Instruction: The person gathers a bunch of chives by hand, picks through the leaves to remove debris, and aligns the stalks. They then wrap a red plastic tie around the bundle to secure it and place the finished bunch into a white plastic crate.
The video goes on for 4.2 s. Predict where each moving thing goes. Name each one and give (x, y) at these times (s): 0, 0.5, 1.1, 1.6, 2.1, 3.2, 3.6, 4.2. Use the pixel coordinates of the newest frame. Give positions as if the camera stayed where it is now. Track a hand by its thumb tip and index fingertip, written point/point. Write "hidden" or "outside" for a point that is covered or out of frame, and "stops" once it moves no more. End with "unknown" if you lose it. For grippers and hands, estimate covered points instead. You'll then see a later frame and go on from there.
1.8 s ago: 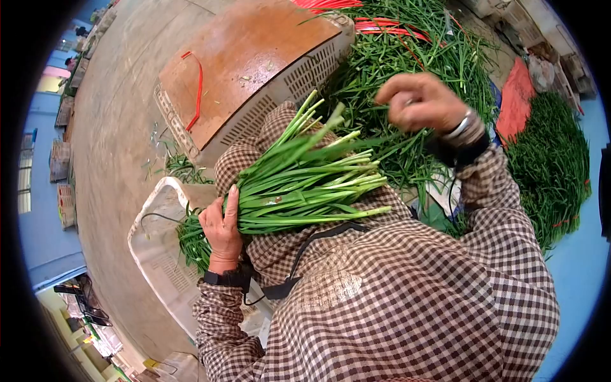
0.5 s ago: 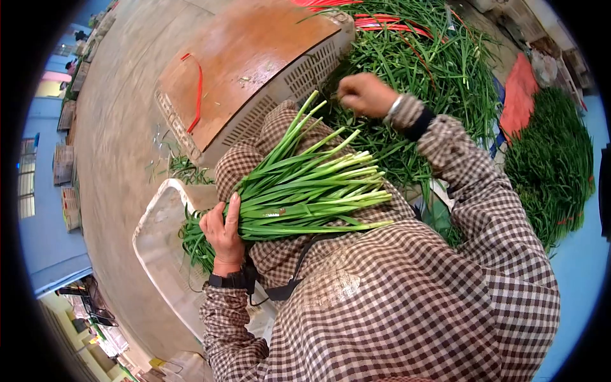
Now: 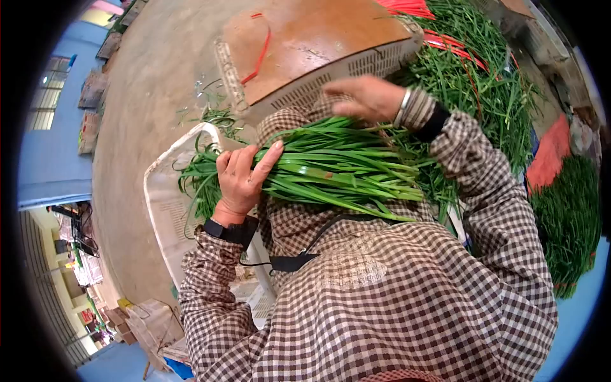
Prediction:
bunch of green chives: (310, 170) (297, 114) (334, 77) (327, 75) (327, 24) (322, 41) stops
left hand: (261, 158)/(279, 138) (280, 78)/(300, 62) (279, 32)/(310, 6) (324, 135)/(310, 130) (348, 66)/(352, 63) (327, 79)/(356, 63) (334, 84)/(350, 75) (336, 77)/(352, 66)
right hand: (339, 108)/(332, 89) (355, 188)/(338, 107) (342, 99)/(334, 97) (347, 106)/(337, 104) (328, 50)/(330, 35) (362, 47)/(363, 37) (336, 61)/(352, 60) (347, 52)/(354, 55)

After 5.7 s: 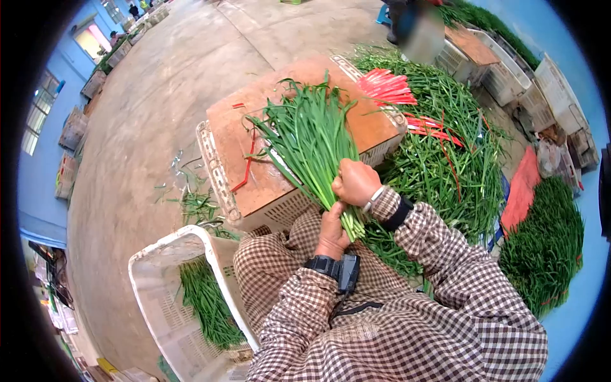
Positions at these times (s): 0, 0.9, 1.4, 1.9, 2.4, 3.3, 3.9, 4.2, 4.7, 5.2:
right hand: (337, 179)/(346, 175) (438, 93)/(437, 95) (395, 142)/(390, 138) (315, 174)/(318, 169) (315, 166)/(324, 163) (383, 138)/(382, 139) (340, 161)/(340, 164) (322, 195)/(322, 187) (356, 154)/(355, 156) (355, 140)/(355, 145)

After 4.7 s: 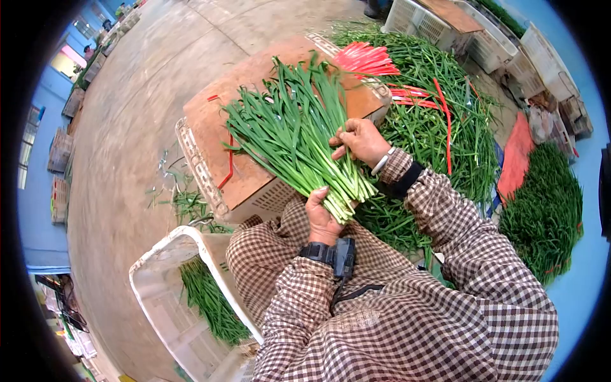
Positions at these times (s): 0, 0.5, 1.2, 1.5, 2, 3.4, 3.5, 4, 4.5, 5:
left hand: (323, 185)/(338, 169) (325, 186)/(345, 162) (335, 178)/(343, 166) (340, 177)/(342, 168) (338, 178)/(341, 167) (330, 177)/(341, 174) (332, 178)/(340, 173) (333, 176)/(341, 174) (328, 174)/(338, 169) (322, 181)/(341, 165)
right hand: (339, 130)/(337, 132) (336, 116)/(337, 121) (339, 125)/(342, 126) (336, 141)/(336, 135) (338, 154)/(335, 144) (351, 184)/(341, 178) (353, 174)/(343, 171) (350, 191)/(337, 186) (379, 134)/(373, 130) (346, 131)/(339, 130)

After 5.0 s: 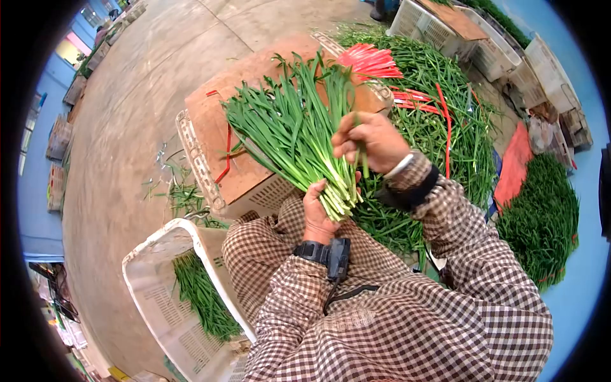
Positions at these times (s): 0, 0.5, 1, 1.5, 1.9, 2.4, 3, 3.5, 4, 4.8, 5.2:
left hand: (322, 178)/(342, 164) (313, 177)/(334, 164) (315, 179)/(333, 169) (315, 180)/(327, 158) (321, 177)/(332, 167) (325, 176)/(335, 169) (327, 175)/(334, 172) (331, 166)/(335, 164) (330, 170)/(335, 170) (322, 177)/(341, 164) (327, 175)/(341, 165)
right hand: (349, 129)/(342, 127) (335, 140)/(328, 135) (321, 150)/(333, 149) (336, 132)/(334, 134) (327, 141)/(336, 141) (327, 164)/(315, 156) (320, 138)/(326, 135) (319, 140)/(326, 134) (332, 129)/(335, 123) (329, 103)/(325, 104) (341, 105)/(332, 106)

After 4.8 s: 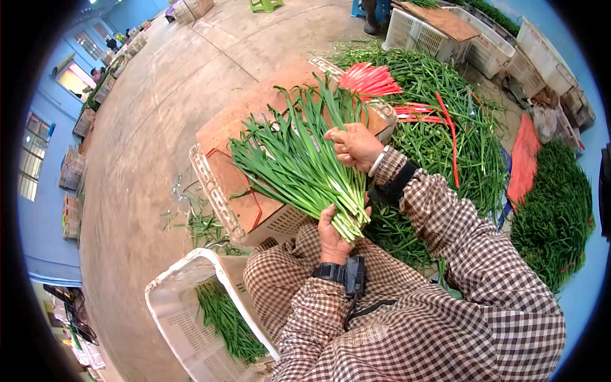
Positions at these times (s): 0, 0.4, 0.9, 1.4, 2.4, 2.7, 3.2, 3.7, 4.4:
bunch of green chives: (305, 162) (308, 163) (317, 159) stops
left hand: (332, 202)/(350, 187) (337, 199)/(350, 188) (343, 202)/(350, 194) (346, 205)/(349, 192) (343, 204)/(349, 189) (347, 203)/(348, 188) (348, 201)/(350, 192) (335, 200)/(349, 187) (346, 197)/(349, 189)
right hand: (331, 132)/(328, 133) (343, 131)/(335, 134) (376, 131)/(374, 134) (352, 151)/(355, 155) (358, 150)/(359, 154) (385, 137)/(381, 139) (344, 177)/(365, 157) (351, 173)/(345, 163) (349, 176)/(346, 166)

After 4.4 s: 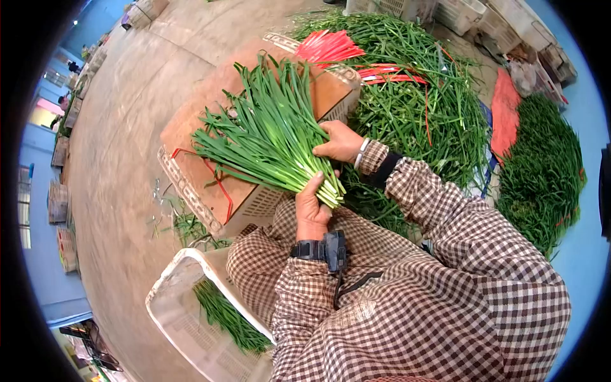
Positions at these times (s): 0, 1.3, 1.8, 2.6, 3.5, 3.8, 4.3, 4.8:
bunch of green chives: (279, 138) (264, 144) stops
left hand: (314, 170)/(317, 161) (303, 182)/(309, 157) (303, 182)/(309, 159) (304, 183)/(311, 160) (305, 182)/(309, 160) (306, 184)/(309, 160) (305, 183)/(310, 160) (292, 182)/(307, 166)
right hand: (315, 148)/(310, 138) (295, 110)/(297, 115) (285, 115)/(291, 115) (274, 129)/(272, 129) (280, 88)/(282, 84) (294, 43)/(299, 39) (376, 37)/(376, 41) (291, 167)/(294, 162)

